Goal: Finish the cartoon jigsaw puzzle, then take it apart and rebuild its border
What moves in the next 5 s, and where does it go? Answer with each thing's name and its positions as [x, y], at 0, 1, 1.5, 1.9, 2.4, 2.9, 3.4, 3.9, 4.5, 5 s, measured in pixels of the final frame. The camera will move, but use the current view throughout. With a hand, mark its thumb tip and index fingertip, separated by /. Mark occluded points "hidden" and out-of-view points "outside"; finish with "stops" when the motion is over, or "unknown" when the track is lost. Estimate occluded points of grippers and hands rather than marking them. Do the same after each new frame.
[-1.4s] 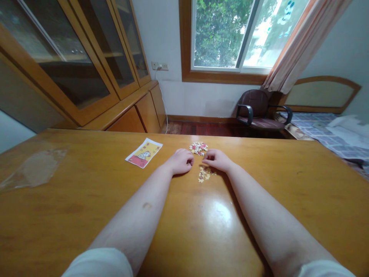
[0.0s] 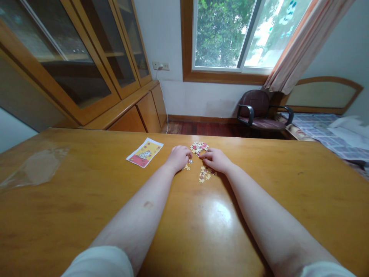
white patterned puzzle piece: hidden hidden [201, 158] [197, 164] [197, 164] [197, 164] [196, 162] [192, 162] stops
left hand: [186, 156]/[191, 159] [187, 156]/[191, 160] [190, 158]/[196, 153] [190, 157]/[196, 152] [191, 158]/[197, 155] [191, 157]/[195, 154] [191, 159]/[196, 164] [190, 157]/[197, 156] stops
right hand: [205, 159]/[199, 158] [202, 160]/[199, 154] [203, 159]/[203, 159] [202, 161]/[201, 160] [199, 164]/[197, 162] [199, 165]/[197, 164] [203, 156]/[200, 154] stops

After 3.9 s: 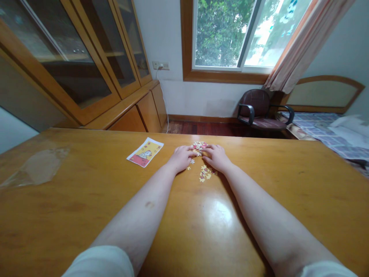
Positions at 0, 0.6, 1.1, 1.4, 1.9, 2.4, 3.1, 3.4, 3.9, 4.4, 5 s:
right hand: [202, 158]/[200, 152] [201, 158]/[201, 158] [202, 158]/[199, 155] [200, 158]/[198, 157] [206, 160]/[206, 163] [202, 160]/[202, 163] [206, 155]/[204, 157] [200, 162]/[196, 160] [200, 160]/[198, 156] [203, 158]/[200, 155] [204, 157]/[201, 158]

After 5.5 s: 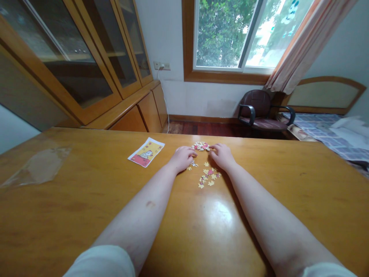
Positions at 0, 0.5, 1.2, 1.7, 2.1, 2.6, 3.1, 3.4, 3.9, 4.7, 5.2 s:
left hand: [191, 156]/[197, 157] [191, 156]/[197, 157] [192, 156]/[197, 156] [192, 156]/[197, 157] [193, 153]/[196, 148] [193, 152]/[196, 152] [196, 155]/[199, 156] [200, 163]/[202, 159] [200, 165]/[201, 164] [192, 157]/[196, 158] [192, 156]/[196, 158]
right hand: [211, 152]/[208, 151] [209, 153]/[207, 155] [203, 159]/[201, 150] [203, 158]/[201, 150] [201, 158]/[196, 154] [202, 155]/[197, 152] [201, 154]/[203, 152] [208, 158]/[206, 158] [205, 162]/[205, 164] [205, 156]/[205, 146] [210, 152]/[209, 151]

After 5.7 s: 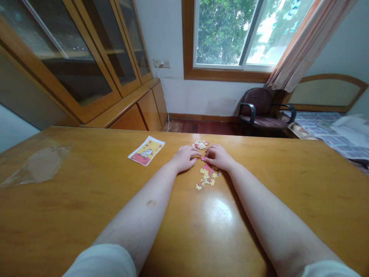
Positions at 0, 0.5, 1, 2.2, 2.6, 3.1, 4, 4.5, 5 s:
left hand: [196, 158]/[202, 158] [194, 158]/[201, 160] [195, 159]/[201, 162] [193, 156]/[198, 157] [193, 156]/[198, 157] [194, 156]/[199, 156] [189, 154]/[194, 157] [194, 159]/[201, 160] [193, 157]/[200, 158]
right hand: [203, 159]/[206, 158] [205, 157]/[206, 157] [210, 159]/[206, 162] [204, 157]/[201, 154] [207, 154]/[205, 154] [203, 159]/[203, 159] [208, 156]/[204, 157] [207, 153]/[205, 148] [208, 151]/[208, 152]

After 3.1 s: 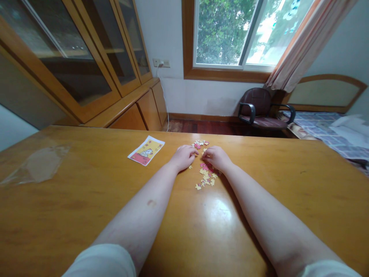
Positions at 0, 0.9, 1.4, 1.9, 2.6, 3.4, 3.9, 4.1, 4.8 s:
yellow puzzle piece: hidden hidden hidden hidden [205, 153] [200, 159] [194, 156] stops
left hand: [194, 155]/[198, 156] [189, 154]/[193, 157] [194, 159]/[201, 160] [193, 157]/[199, 158] [191, 154]/[197, 153] [193, 156]/[198, 158] [190, 153]/[194, 154] [190, 153]/[195, 150] [195, 155]/[194, 146]
right hand: [203, 158]/[202, 159] [208, 156]/[204, 157] [206, 153]/[204, 148] [207, 151]/[207, 152] [207, 154]/[207, 153] [201, 157]/[200, 148] [202, 152]/[200, 150] [204, 151]/[203, 153] [204, 153]/[203, 153]

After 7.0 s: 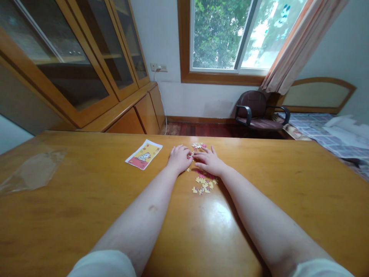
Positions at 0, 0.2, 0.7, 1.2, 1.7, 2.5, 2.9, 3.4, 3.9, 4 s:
pink puzzle piece: hidden hidden [204, 145] [204, 145] [204, 145] [204, 145] [207, 145] [207, 150] [206, 160] [205, 160]
left hand: [191, 157]/[191, 155] [191, 155]/[191, 156] [185, 153]/[185, 153] [191, 155]/[193, 154] [192, 156]/[196, 156] [186, 155]/[189, 157] stops
right hand: [194, 164]/[192, 156] [195, 163]/[193, 161] [197, 162]/[195, 160] [200, 160]/[197, 157] [199, 158]/[196, 157] [205, 150]/[205, 151] [207, 149]/[206, 143] [208, 149]/[208, 150] [204, 158]/[206, 161] [204, 157]/[202, 158]

